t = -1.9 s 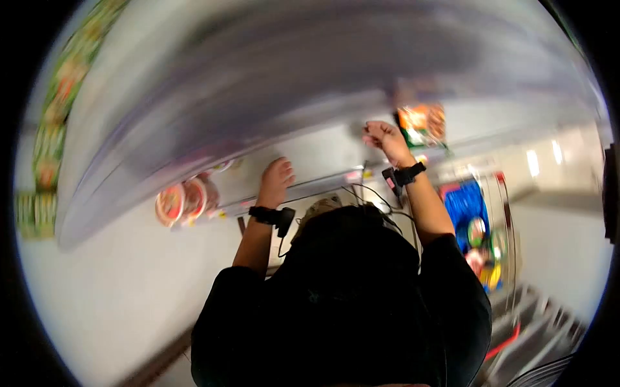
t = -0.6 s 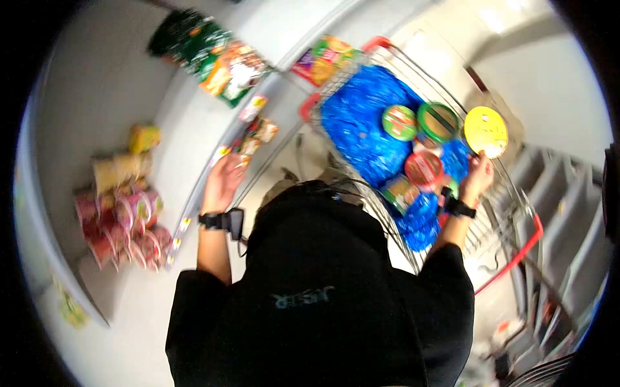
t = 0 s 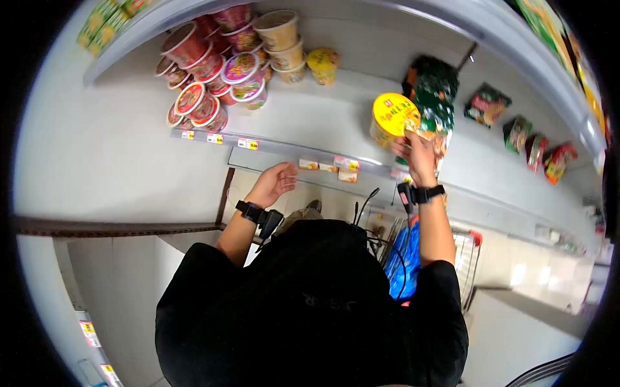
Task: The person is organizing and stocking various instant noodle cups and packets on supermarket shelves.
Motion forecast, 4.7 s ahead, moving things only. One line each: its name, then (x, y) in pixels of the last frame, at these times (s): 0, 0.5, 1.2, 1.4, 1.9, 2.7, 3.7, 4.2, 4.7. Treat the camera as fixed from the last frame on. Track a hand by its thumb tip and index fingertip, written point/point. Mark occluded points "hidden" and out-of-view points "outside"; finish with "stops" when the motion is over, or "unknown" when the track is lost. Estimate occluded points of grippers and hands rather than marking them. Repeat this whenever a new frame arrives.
yellow noodle cup: (393, 118) (317, 51) (320, 67) stops
wide noodle bowl with green and gold lid: (447, 306) (447, 306) (447, 306) (447, 306) (454, 312) (441, 347) (440, 324) (425, 268) (417, 252)
pink noodle cup with green lid: (422, 359) (422, 359) (422, 359) (422, 359) (422, 359) (422, 359) (422, 359) (422, 359) (408, 335)
left hand: (290, 164)/(296, 167) (222, 153)/(228, 153) (328, 154)/(331, 159) (371, 200)/(373, 206) (396, 245)/(396, 249) (387, 241)/(387, 245) (405, 248)/(404, 252) (437, 287)/(439, 274) (434, 274)/(433, 266)
right hand: (414, 139)/(407, 143) (339, 46)/(337, 51) (430, 308)/(432, 309) (423, 339)/(422, 341) (452, 314)/(445, 316) (434, 352)/(429, 348) (444, 341)/(446, 332) (452, 319)/(450, 310) (422, 347)/(417, 356)

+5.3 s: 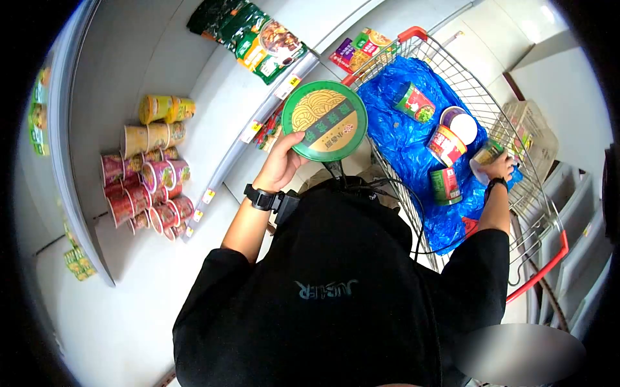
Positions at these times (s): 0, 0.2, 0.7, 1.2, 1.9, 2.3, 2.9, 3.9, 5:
wide noodle bowl with green and gold lid: (325, 121) (319, 121) (250, 119) (241, 121) (194, 90) stops
wide noodle bowl with green and gold lid: (488, 161) (486, 157) (481, 166) (451, 157) (437, 149) (359, 92) (195, 89) (168, 92) (168, 92)
red noodle bowl: (447, 146) (447, 146) (447, 146) (447, 146) (447, 146) (447, 146) hidden hidden (441, 160)
left hand: (299, 129)/(310, 120) (292, 132)/(304, 122) (237, 136)/(256, 122) (229, 137)/(244, 125) (223, 120)/(237, 114) (213, 152)/(222, 149) (192, 205)/(198, 198) (195, 218)/(199, 213) (253, 210)/(264, 209)
right hand: (481, 167)/(507, 146) (482, 171)/(505, 154) (465, 190)/(490, 179) (454, 181)/(461, 176) (445, 161)/(444, 165) (390, 105)/(391, 113) (192, 99)/(202, 96) (182, 81)/(195, 73) (435, 170)/(462, 157)

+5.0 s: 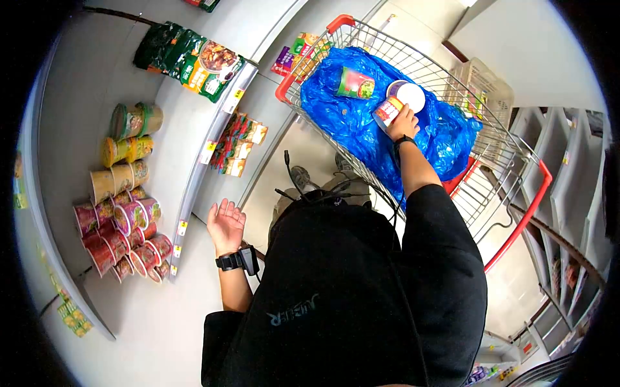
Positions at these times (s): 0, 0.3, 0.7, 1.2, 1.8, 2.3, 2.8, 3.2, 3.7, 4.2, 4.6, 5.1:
red noodle bowl: (389, 113) (362, 97) (223, 182) (172, 206) (164, 163) (171, 135) stops
pink noodle cup with green lid: (400, 144) (400, 144) (400, 144) (400, 144) (400, 144) (400, 144) (400, 144) (400, 144) (400, 144) (403, 141) (395, 92) (147, 162)
pink noodle cup with green lid: (356, 84) (356, 84) (356, 84) (356, 84) (356, 84) (356, 84) (354, 80) (345, 55) (328, 71) stops
left hand: (215, 202)/(226, 199) (222, 203)/(234, 197) (195, 200)/(217, 178) (164, 228)/(170, 209) (159, 176)/(160, 169) (174, 149)/(176, 145) (171, 154)/(174, 154) (164, 164)/(168, 163) (165, 156)/(168, 155) (165, 138)/(170, 136) (167, 144)/(173, 140) (156, 171)/(149, 150)
right hand: (386, 123)/(408, 102) (365, 119)/(386, 88) (256, 184)/(223, 192) (195, 205)/(173, 174) (214, 102)/(218, 84) (323, 49)/(330, 45) (343, 82)/(372, 83) (346, 57)/(368, 63) (398, 113)/(409, 114) (392, 132)/(428, 150) (383, 101)/(415, 95) (162, 170)/(125, 161)

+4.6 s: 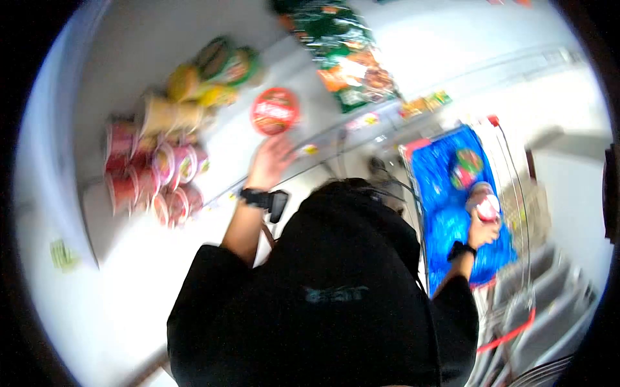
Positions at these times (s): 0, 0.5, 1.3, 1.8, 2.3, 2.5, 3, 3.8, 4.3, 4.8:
pink noodle cup with green lid: (485, 208) (225, 197) (243, 146) stops
pink noodle cup with green lid: (466, 168) (466, 168) (466, 168) (466, 168) (463, 149) (440, 108) (204, 157) (210, 144) stops
left hand: (277, 134)/(285, 132) (271, 186)/(262, 142) (258, 151)/(249, 141) (256, 164)/(227, 164) (244, 167)/(225, 175) (240, 173)/(226, 180) (222, 215)/(217, 212) (254, 200)/(250, 194) (298, 221)/(296, 215) (294, 224)/(294, 220)
right hand: (473, 206)/(496, 220) (285, 196)/(242, 164) (479, 176)/(494, 178) (481, 178)/(494, 193) (473, 149)/(473, 162) (463, 118)/(461, 127) (216, 140)/(222, 144) (476, 170)/(476, 174) (471, 186)/(473, 189) (475, 186)/(478, 187)

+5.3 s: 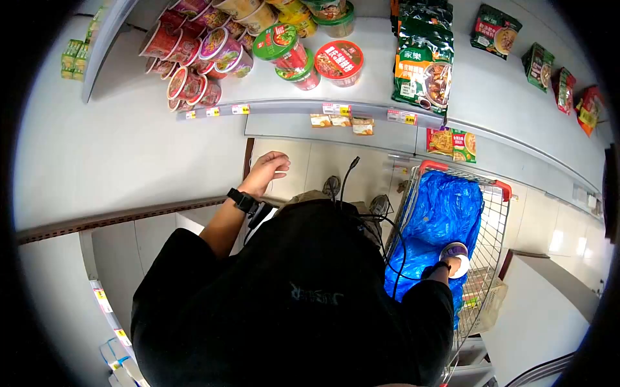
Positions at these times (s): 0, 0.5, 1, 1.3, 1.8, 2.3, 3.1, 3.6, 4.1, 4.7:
red noodle bowl: (454, 259) (476, 223) (352, 106) (345, 63) (350, 42) (350, 49) (340, 45) stops
shopping cart with red handle and blue liner: (446, 247) (446, 247) (446, 247) (446, 247) (446, 247) (446, 247) (433, 288) (426, 309) (423, 312) (417, 312)
left hand: (286, 155)/(288, 155) (320, 143)/(323, 145) (310, 118)/(320, 95) (273, 111)/(280, 92) (244, 142)/(250, 138) (243, 141)/(250, 139) (319, 199)/(323, 197) (373, 230)/(377, 220) (405, 223)/(408, 205) (403, 245)/(405, 230)
right hand: (454, 252)/(455, 257) (484, 253)/(481, 256) (372, 115)/(383, 102) (326, 64)/(332, 61) (342, 46)/(337, 54) (341, 58)/(340, 60) (398, 278)/(398, 281) (373, 306)/(372, 308) (357, 321)/(361, 326) (351, 333)/(354, 338)

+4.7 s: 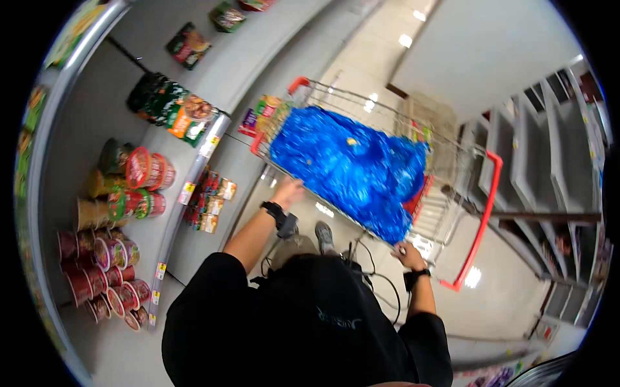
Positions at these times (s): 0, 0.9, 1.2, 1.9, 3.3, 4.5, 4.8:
shopping cart with red handle and blue liner: (368, 174) (374, 169) (357, 168) (402, 173) (401, 164) (396, 150) (396, 150)
left hand: (302, 178)/(295, 173) (255, 198)/(262, 198) (236, 219)/(244, 216) (224, 228)/(233, 224) (213, 206)/(222, 201) (191, 163)/(199, 162) (206, 165)/(214, 167)
right hand: (391, 251)/(399, 249) (352, 190)/(350, 179) (291, 196)/(281, 185) (309, 189)/(310, 186) (313, 156)/(317, 151) (286, 82)/(291, 82) (344, 107)/(347, 108)

